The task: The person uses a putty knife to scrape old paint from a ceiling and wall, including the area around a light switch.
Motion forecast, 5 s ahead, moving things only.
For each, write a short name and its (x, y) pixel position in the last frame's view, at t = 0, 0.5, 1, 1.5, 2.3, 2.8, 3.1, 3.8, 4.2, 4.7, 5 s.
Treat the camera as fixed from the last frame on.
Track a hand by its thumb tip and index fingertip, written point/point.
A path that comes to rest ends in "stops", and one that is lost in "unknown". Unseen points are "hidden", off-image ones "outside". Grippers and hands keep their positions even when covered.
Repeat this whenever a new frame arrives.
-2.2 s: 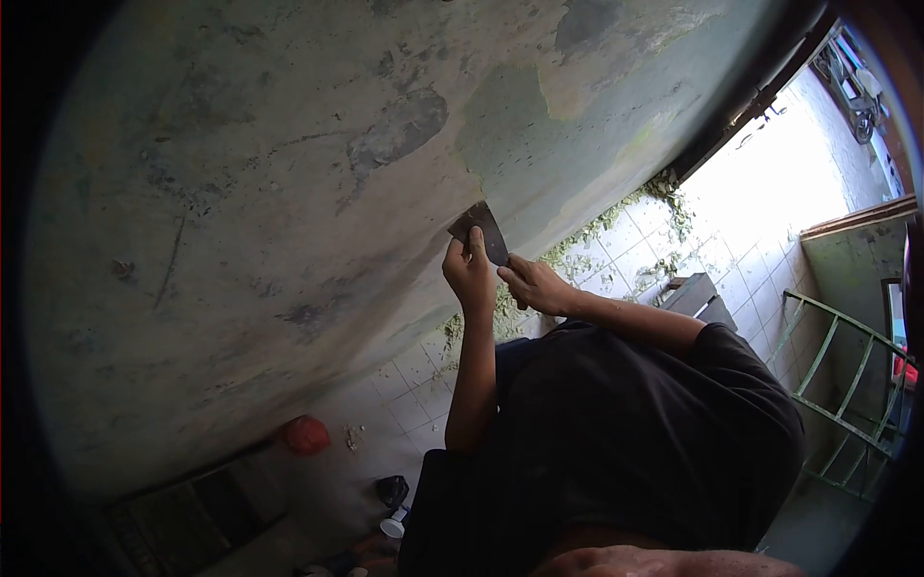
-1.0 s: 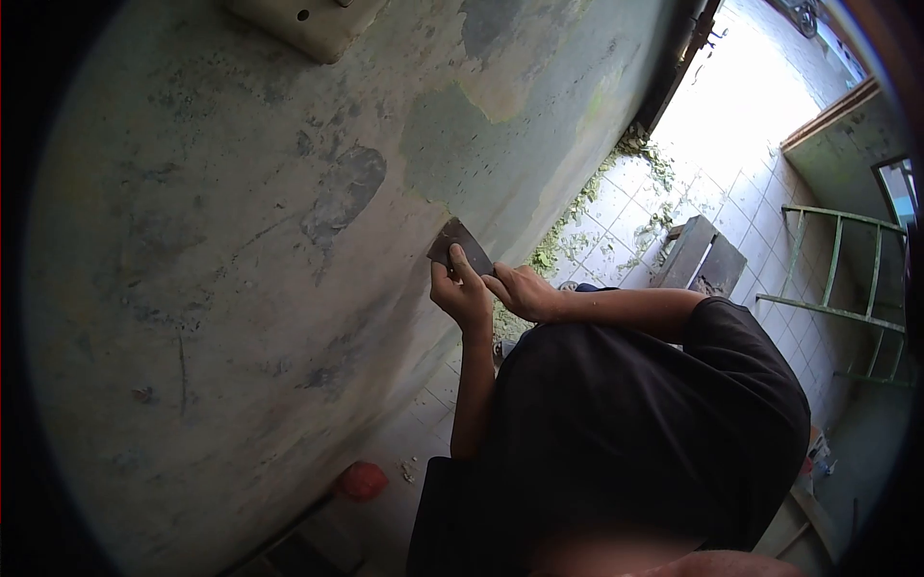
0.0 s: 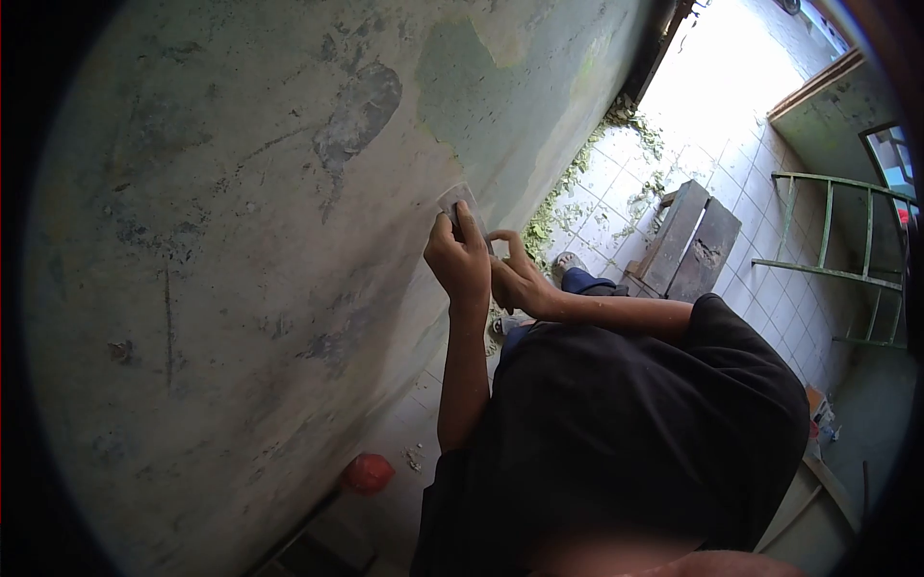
metal putty knife: (461, 206) (477, 188) (465, 218) (469, 213) (467, 211) (468, 211) (470, 210) (471, 206) stops
left hand: (463, 204)/(461, 231) (484, 197)/(494, 212) (459, 209)/(471, 215) (462, 200)/(470, 203) (458, 194)/(470, 198) (462, 195)/(474, 198) (459, 193)/(471, 195) (463, 190)/(475, 196) (464, 189)/(476, 193) (459, 188)/(468, 194) (463, 181)/(476, 187)
right hand: (489, 258)/(487, 243) (501, 236)/(485, 218) (477, 248)/(467, 232) (479, 236)/(463, 228) (477, 241)/(462, 224) (480, 234)/(463, 225) (479, 237)/(465, 220) (480, 228)/(465, 217) (483, 230)/(470, 218) (474, 235)/(461, 224) (478, 226)/(462, 219)

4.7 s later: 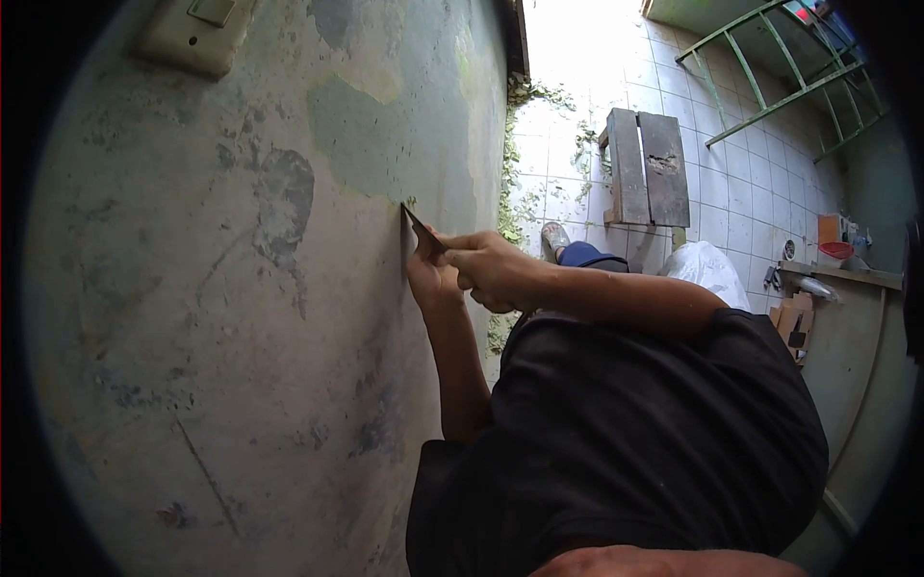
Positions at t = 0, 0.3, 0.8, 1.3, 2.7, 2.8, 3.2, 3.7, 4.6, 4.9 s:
right hand: (445, 261)/(429, 259) (445, 252)/(429, 255) (442, 255)/(427, 250) (446, 251)/(433, 263) (451, 253)/(437, 245) (446, 258)/(431, 245) (446, 248)/(431, 239) (444, 252)/(431, 234) (441, 267)/(423, 240) (450, 271)/(435, 253)

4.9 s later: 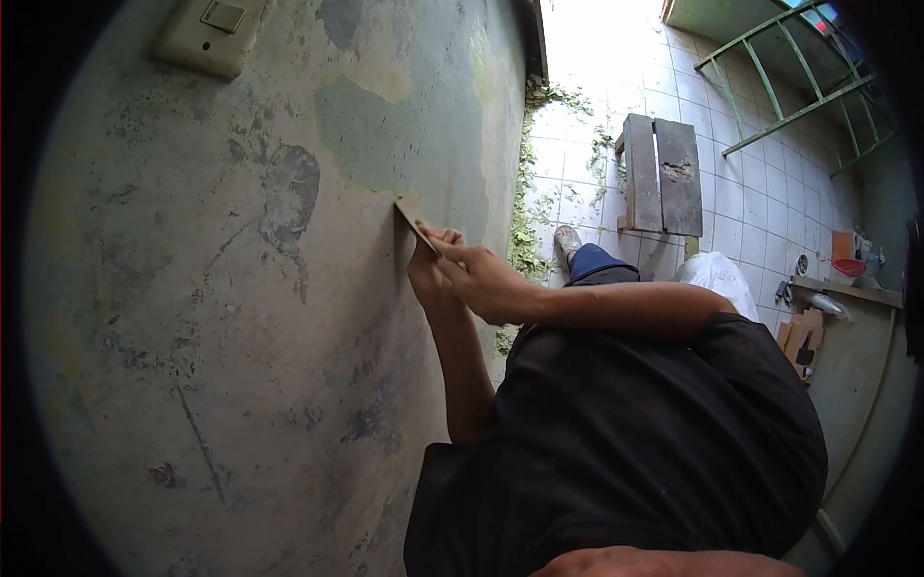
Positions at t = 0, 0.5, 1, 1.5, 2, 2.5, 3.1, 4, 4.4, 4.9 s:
metal putty knife: (420, 232) (427, 228) (416, 212) (427, 220) (433, 211) (431, 189) (431, 203) (427, 172) (431, 203) (429, 209)
left hand: (418, 226)/(418, 215) (437, 234)/(450, 249) (419, 209)/(429, 233) (438, 224)/(442, 246) (443, 216)/(447, 237) (439, 198)/(440, 221) (436, 207)/(438, 231) (436, 180)/(437, 205) (439, 207)/(445, 232) (435, 213)/(439, 239)
right hand: (448, 267)/(436, 249) (460, 271)/(442, 235) (448, 264)/(436, 227) (463, 266)/(451, 235) (470, 253)/(456, 226) (463, 240)/(452, 213) (462, 252)/(448, 220) (454, 226)/(447, 195) (467, 252)/(452, 222) (466, 258)/(451, 228)

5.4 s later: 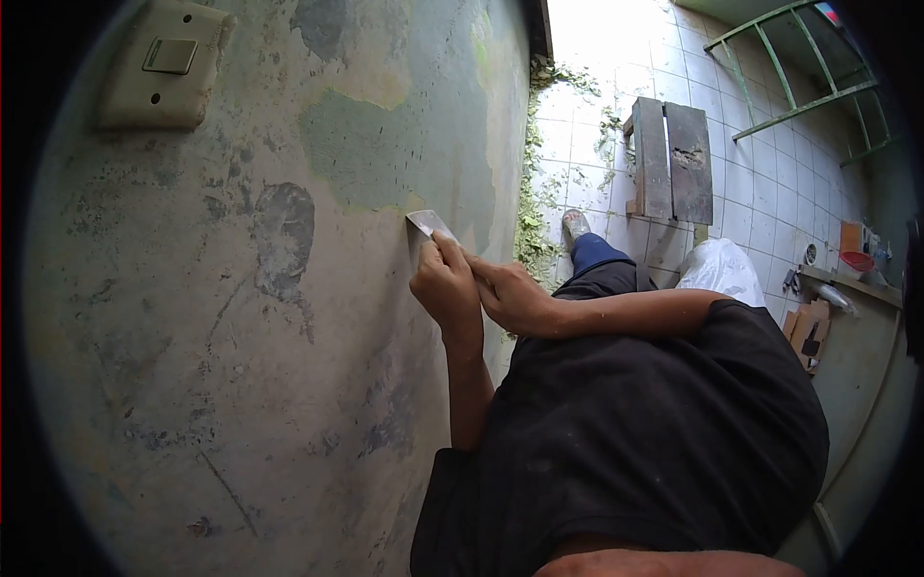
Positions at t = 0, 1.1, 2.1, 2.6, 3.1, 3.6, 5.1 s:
metal putty knife: (435, 228) (425, 207) (420, 236) (421, 241) (420, 230) (415, 229) (424, 240)
left hand: (441, 233)/(447, 259) (433, 209)/(439, 237) (430, 241)/(439, 267) (431, 244)/(438, 267) (430, 241)/(439, 267) (424, 238)/(429, 261) (433, 242)/(437, 267)
right hand: (477, 280)/(459, 246) (467, 262)/(450, 228) (468, 283)/(442, 243) (467, 283)/(444, 246) (463, 284)/(440, 244) (464, 284)/(442, 246) (469, 290)/(441, 252)

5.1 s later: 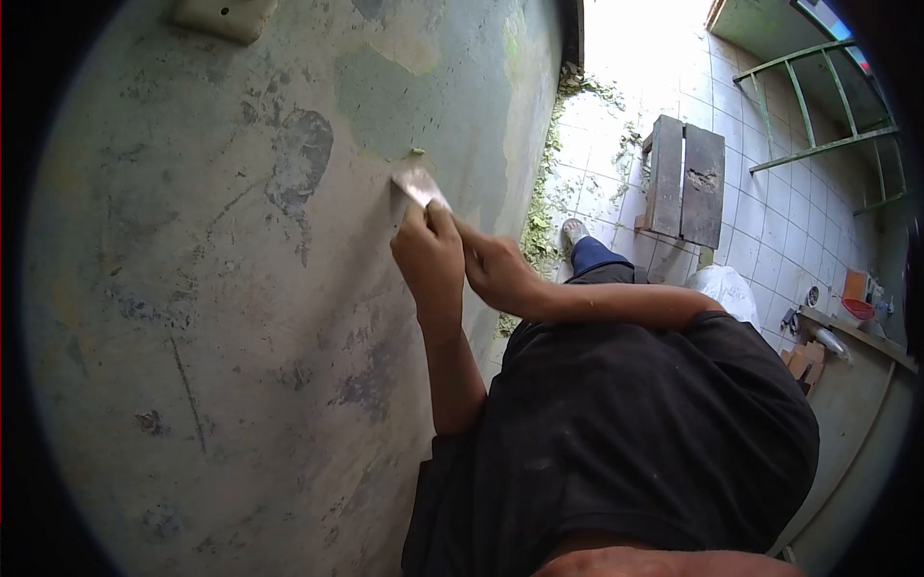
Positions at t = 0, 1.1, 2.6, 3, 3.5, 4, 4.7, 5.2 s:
metal putty knife: (429, 195) (445, 205) (425, 218) (423, 223) (411, 207) (439, 186) (439, 182) (444, 181)
left hand: (437, 197)/(437, 223) (463, 226)/(462, 238) (465, 287)/(464, 287) (466, 286)/(462, 286) (468, 281)/(463, 279) (460, 286)/(458, 282) (468, 283)/(464, 279) (468, 291)/(463, 287)
right hand: (464, 249)/(443, 208) (476, 234)/(468, 198) (450, 251)/(442, 220) (444, 255)/(439, 221) (431, 254)/(430, 214) (459, 224)/(454, 195) (458, 213)/(453, 181) (457, 208)/(456, 175)

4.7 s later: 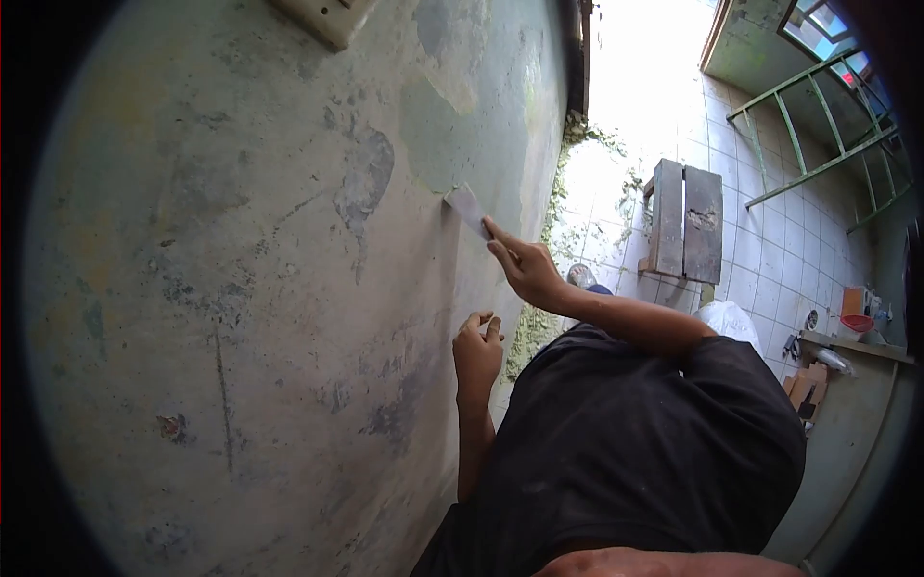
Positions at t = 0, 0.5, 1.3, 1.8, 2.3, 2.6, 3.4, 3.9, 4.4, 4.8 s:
metal putty knife: (476, 218) (479, 218) (473, 219) (472, 236) (467, 254) (463, 225) (461, 235) (463, 250) (469, 222) (469, 239)
left hand: (495, 318)/(489, 315) (494, 326)/(489, 323) (503, 314)/(495, 313) (504, 316)/(496, 313) (504, 322)/(496, 320) stops
right hand: (494, 248)/(490, 217) (491, 244)/(490, 213) (489, 253)/(486, 220) (489, 263)/(484, 231) (485, 279)/(476, 245) (485, 256)/(479, 224) (480, 261)/(474, 226) (480, 263)/(474, 229) (488, 251)/(484, 220) (483, 266)/(480, 234)

